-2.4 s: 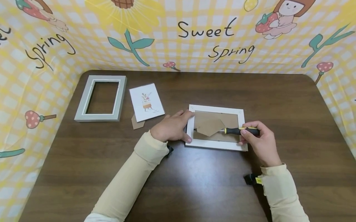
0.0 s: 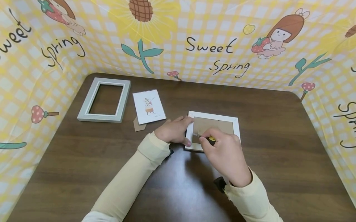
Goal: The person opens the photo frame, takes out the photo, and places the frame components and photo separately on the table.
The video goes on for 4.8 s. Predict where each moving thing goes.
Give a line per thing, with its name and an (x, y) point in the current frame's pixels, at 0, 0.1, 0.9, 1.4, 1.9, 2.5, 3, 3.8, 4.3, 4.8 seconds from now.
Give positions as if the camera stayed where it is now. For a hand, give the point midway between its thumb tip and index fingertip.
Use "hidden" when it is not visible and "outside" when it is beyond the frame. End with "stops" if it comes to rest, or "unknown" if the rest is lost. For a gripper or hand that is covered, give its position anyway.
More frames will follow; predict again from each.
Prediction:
black and yellow screwdriver: (210, 140) (210, 141) (263, 143) (308, 123) (292, 129) (294, 120) (297, 126) (302, 137) stops
cream photo frame: (213, 131) (213, 131) (213, 131) (213, 131) (213, 131) (213, 131) (213, 131) (213, 131) (215, 116) (214, 105)
plant photo with cardboard backing: (213, 128) (213, 128) (213, 128) (213, 128) (213, 128) (213, 128) (213, 128) (215, 130) (216, 115) (216, 100)
left hand: (187, 131) (187, 131) (186, 130) (186, 124) (190, 126) unknown
right hand: (196, 138) (196, 139) (263, 139) (321, 113) (279, 112) (287, 119) (281, 115) (225, 128) (232, 107) (202, 102)

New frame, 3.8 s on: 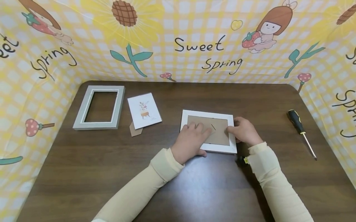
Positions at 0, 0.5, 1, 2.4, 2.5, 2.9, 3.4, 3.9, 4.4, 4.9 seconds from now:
cream photo frame: (209, 131) (209, 116) (207, 105) (230, 97) (234, 99) (242, 106) (241, 109) (241, 111) stops
plant photo with cardboard backing: (210, 129) (209, 115) (207, 99) (238, 95) (241, 97) (250, 103) (249, 106) (247, 107) stops
left hand: (202, 143) (200, 127) (194, 111) (213, 97) (217, 100) (227, 107) (224, 110) (224, 114) (218, 106) (218, 107)
right hand: (222, 126) (226, 105) (196, 102) (239, 94) (241, 97) (248, 103) (247, 107) stops

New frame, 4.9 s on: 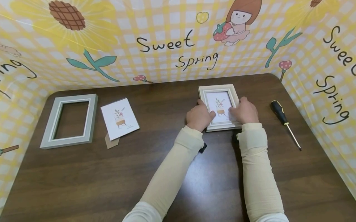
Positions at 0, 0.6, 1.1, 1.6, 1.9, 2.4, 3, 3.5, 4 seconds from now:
cream photo frame: (220, 108) (221, 107) (220, 106) (219, 103) (216, 102) (210, 102) (200, 102) (188, 106) (179, 107)
left hand: (199, 105) (199, 105) (198, 103) (196, 101) (193, 100) (187, 100) (176, 101) (164, 105) (154, 104)
right hand: (228, 105) (229, 104) (229, 101) (231, 98) (229, 98) (223, 98) (212, 100) (199, 105) (191, 107)

